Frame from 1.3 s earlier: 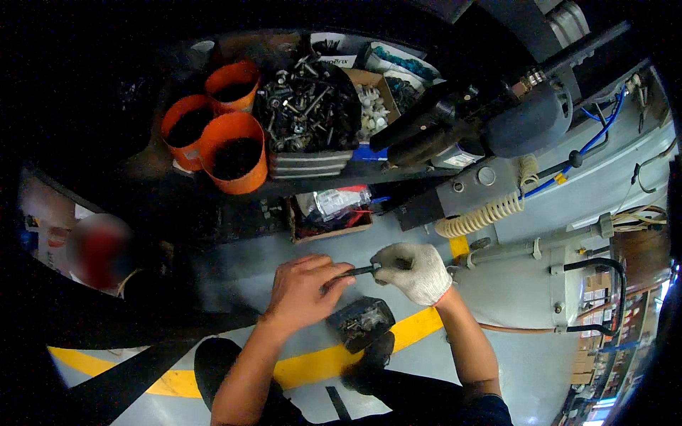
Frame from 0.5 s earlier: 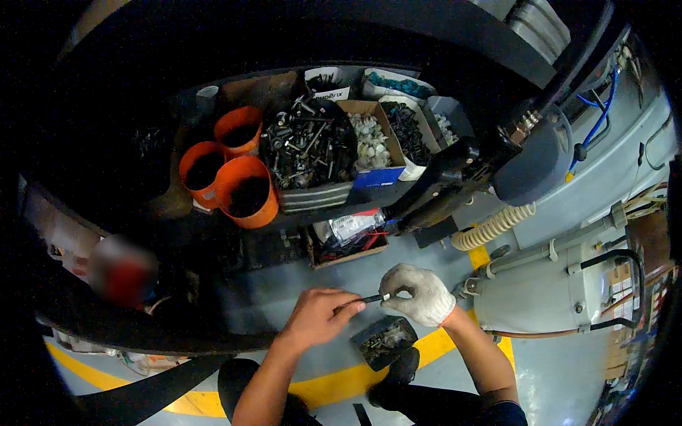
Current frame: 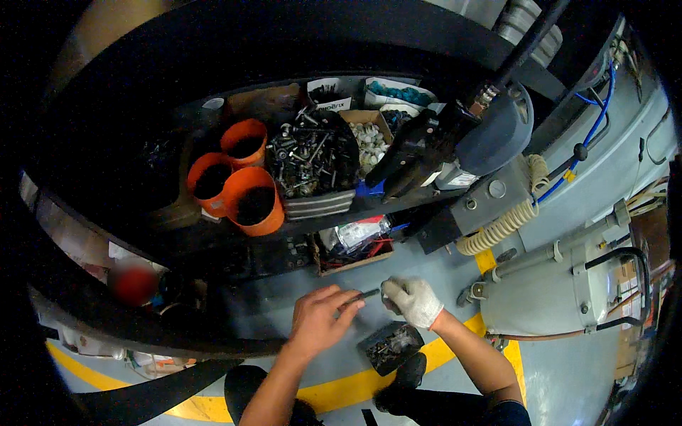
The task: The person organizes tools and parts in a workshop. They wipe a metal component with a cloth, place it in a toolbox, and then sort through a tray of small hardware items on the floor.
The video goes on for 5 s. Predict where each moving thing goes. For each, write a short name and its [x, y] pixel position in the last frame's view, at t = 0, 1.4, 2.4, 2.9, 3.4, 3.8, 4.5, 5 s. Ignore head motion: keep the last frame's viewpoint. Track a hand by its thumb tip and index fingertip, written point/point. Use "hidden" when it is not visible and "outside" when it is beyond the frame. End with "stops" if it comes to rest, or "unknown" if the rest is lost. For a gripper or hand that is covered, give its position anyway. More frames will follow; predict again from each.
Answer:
black threaded metal stud: [361, 297] [342, 288] [340, 286] stops
left hand: [359, 303]/[354, 293] [346, 292]/[340, 285] [344, 290]/[339, 283] [342, 286]/[336, 278] stops
right hand: [380, 290]/[385, 294] [342, 162]/[335, 154] [336, 152]/[340, 136] [347, 158]/[347, 144] [344, 171]/[337, 157] [341, 180]/[331, 175] [337, 219]/[327, 192] [337, 170]/[343, 153]

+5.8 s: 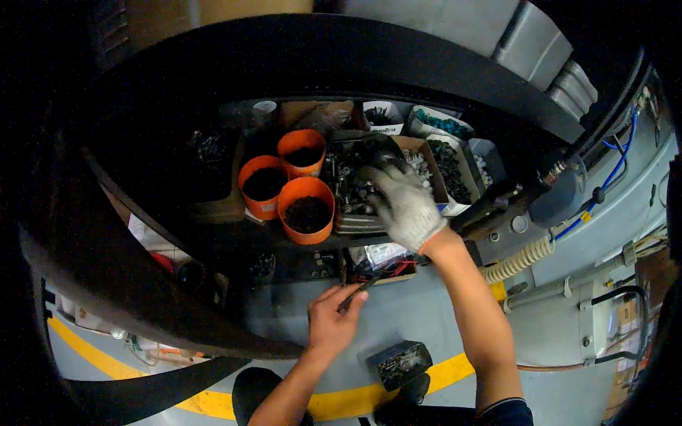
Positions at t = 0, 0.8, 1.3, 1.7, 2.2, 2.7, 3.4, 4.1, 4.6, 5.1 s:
black threaded metal stud: [359, 291] [365, 294] [371, 296] [369, 295] [378, 381] outside outside outside outside outside
brown cardboard box of nuts: [218, 14] [218, 14] [218, 14] [218, 14] [218, 14] [218, 14] [218, 14] [218, 14] [218, 14] [219, 241]
left hand: [366, 294]/[357, 287] [371, 296]/[364, 288] [376, 300]/[368, 292] [376, 299]/[368, 291] [390, 381]/[383, 377] outside unknown
right hand: [379, 199]/[372, 174] [409, 163]/[408, 145] [377, 171]/[371, 165] [399, 162]/[393, 149] [389, 201]/[401, 186] [375, 422]/[365, 393] outside outside [269, 114]/[270, 199] [293, 269]/[287, 249]

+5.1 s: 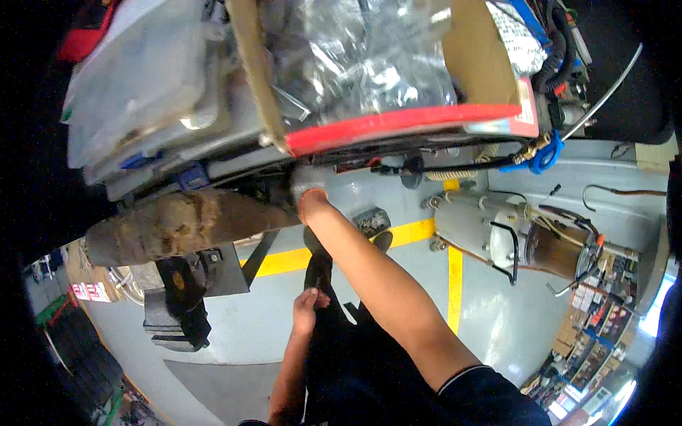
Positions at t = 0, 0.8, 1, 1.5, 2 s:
brown cardboard box of nuts: [275, 186] [288, 180] [299, 183] [299, 183] hidden
right hand: [303, 181]/[298, 170] [311, 209]/[315, 198] [306, 202]/[312, 199] [331, 220]/[326, 228] [301, 198]/[307, 188]

